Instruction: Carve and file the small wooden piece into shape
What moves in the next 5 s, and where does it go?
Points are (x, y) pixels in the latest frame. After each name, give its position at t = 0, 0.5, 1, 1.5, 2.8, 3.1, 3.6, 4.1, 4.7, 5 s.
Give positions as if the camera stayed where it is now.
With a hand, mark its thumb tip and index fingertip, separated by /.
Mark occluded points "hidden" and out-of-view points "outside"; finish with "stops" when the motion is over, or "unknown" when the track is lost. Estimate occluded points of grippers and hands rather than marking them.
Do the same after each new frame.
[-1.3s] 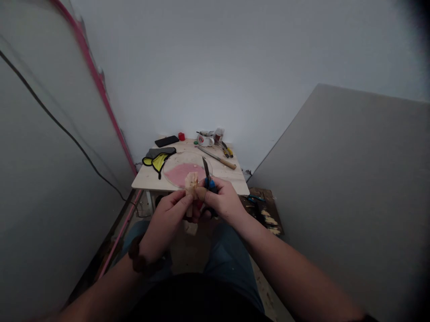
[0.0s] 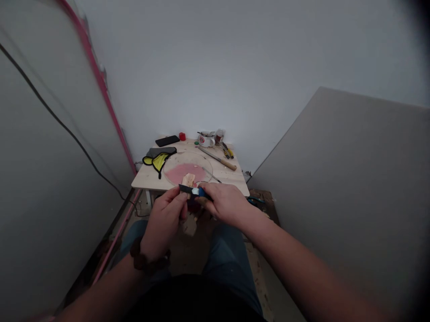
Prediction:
small wooden piece: (187, 185) (181, 191) (188, 186) (190, 191) (194, 194) (198, 195) (193, 193) (197, 184) (198, 189) (196, 184)
blue and black utility knife: (200, 192) (255, 157) (200, 193) (205, 190) (213, 177) (217, 172) (215, 175) (227, 172) (217, 173) (215, 183)
left hand: (189, 194)/(184, 208) (180, 200)/(179, 213) (191, 195)/(185, 209) (195, 198)/(193, 204) (196, 198)/(195, 212) (200, 204)/(205, 208) (187, 179)/(186, 187) (201, 190)/(196, 191) (191, 189)/(200, 193) (189, 188)/(196, 189)
right hand: (197, 200)/(199, 194) (244, 160)/(243, 162) (197, 201)/(202, 197) (204, 194)/(205, 190) (200, 185)/(203, 188) (205, 179)/(208, 184) (201, 182)/(204, 186) (212, 175)/(213, 183) (206, 173)/(209, 181) (201, 185)/(203, 187)

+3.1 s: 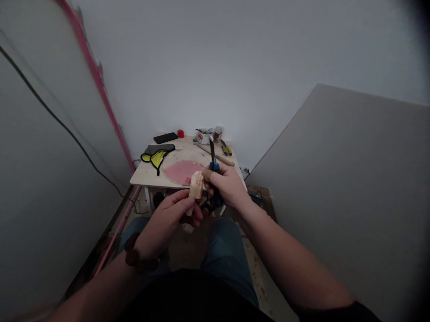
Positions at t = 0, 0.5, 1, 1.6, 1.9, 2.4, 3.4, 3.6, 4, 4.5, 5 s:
small wooden piece: (196, 190) (191, 188) (194, 179) (196, 184) (193, 179) (195, 183) (189, 177) (189, 177) (189, 181) (187, 190) (195, 185)
blue and black utility knife: (214, 167) (212, 170) (224, 167) (215, 168) (213, 178) (210, 174) (201, 192) (201, 193) (200, 191) (226, 166) (210, 167)
left hand: (198, 198)/(202, 202) (185, 173)/(184, 182) (198, 184)/(194, 186) (188, 184)/(198, 187) (187, 183)/(194, 184) (201, 190)/(200, 208) (190, 195)/(191, 206) (189, 196)/(190, 208) (190, 196)/(188, 211) (186, 204)/(185, 220) (196, 193)/(196, 208)
right hand: (202, 174)/(206, 179) (198, 176)/(202, 181) (209, 170)/(211, 178) (203, 168)/(207, 176) (199, 180)/(201, 182) (198, 178)/(206, 184) (200, 199)/(202, 196) (200, 199)/(202, 196) (201, 196)/(202, 192) (223, 171)/(226, 172) (198, 170)/(204, 176)

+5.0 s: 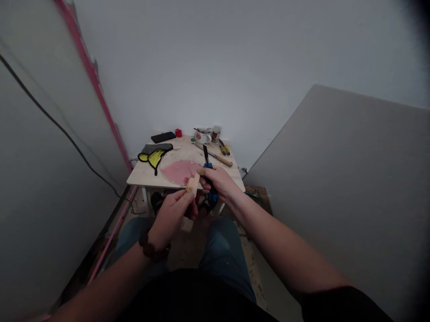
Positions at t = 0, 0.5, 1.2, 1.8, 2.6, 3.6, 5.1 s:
small wooden piece: (193, 185) (187, 176) (184, 187) (186, 180) (194, 188) (187, 168) (187, 172)
blue and black utility knife: (208, 166) (198, 188) (222, 165) (194, 188) (213, 171) (211, 184) (200, 183)
left hand: (194, 193)/(194, 208) (187, 190)/(187, 204) (179, 199)/(179, 214) (184, 191)/(183, 207) (199, 188)/(199, 198) (197, 177)/(199, 178) (185, 184)/(185, 198)
right hand: (196, 170)/(203, 175) (198, 194)/(200, 192) (221, 174)/(222, 174) (192, 194)/(194, 189) (196, 177)/(202, 181) (194, 184)/(201, 193) (198, 191)/(202, 189)

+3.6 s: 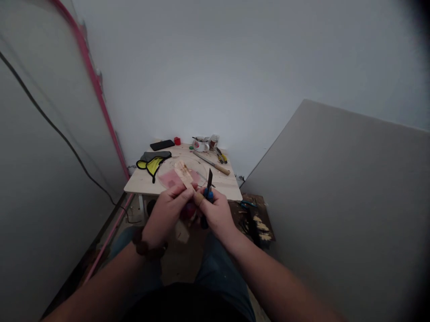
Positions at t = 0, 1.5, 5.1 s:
blue and black utility knife: (208, 193) (197, 192) (196, 190)
left hand: (194, 186)/(197, 186) (182, 192)/(183, 207) unknown
right hand: (191, 193)/(198, 202) (195, 200)/(200, 197) (195, 195)/(195, 187)

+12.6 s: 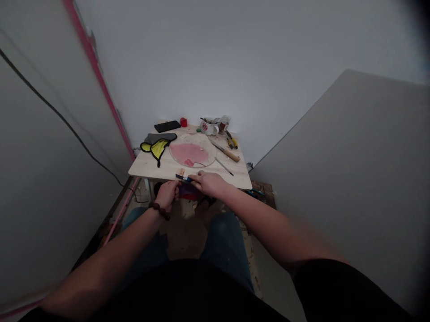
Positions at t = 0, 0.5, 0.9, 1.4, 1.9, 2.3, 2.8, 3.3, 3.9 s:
small wooden piece: hidden hidden (179, 176) (185, 168) (192, 163) (189, 169) (198, 171) (193, 179) (195, 176)
blue and black utility knife: (189, 180) (189, 180) (188, 180) (197, 177) (207, 174) (246, 145) (212, 183) (254, 154) (212, 181)
right hand: (192, 184)/(189, 177) (192, 183)/(189, 177) (192, 184)/(188, 176) (202, 184)/(203, 178) (209, 184)/(211, 173) (241, 154)/(241, 150) (216, 193)/(215, 184) (250, 161)/(248, 160) (220, 184)/(220, 178)

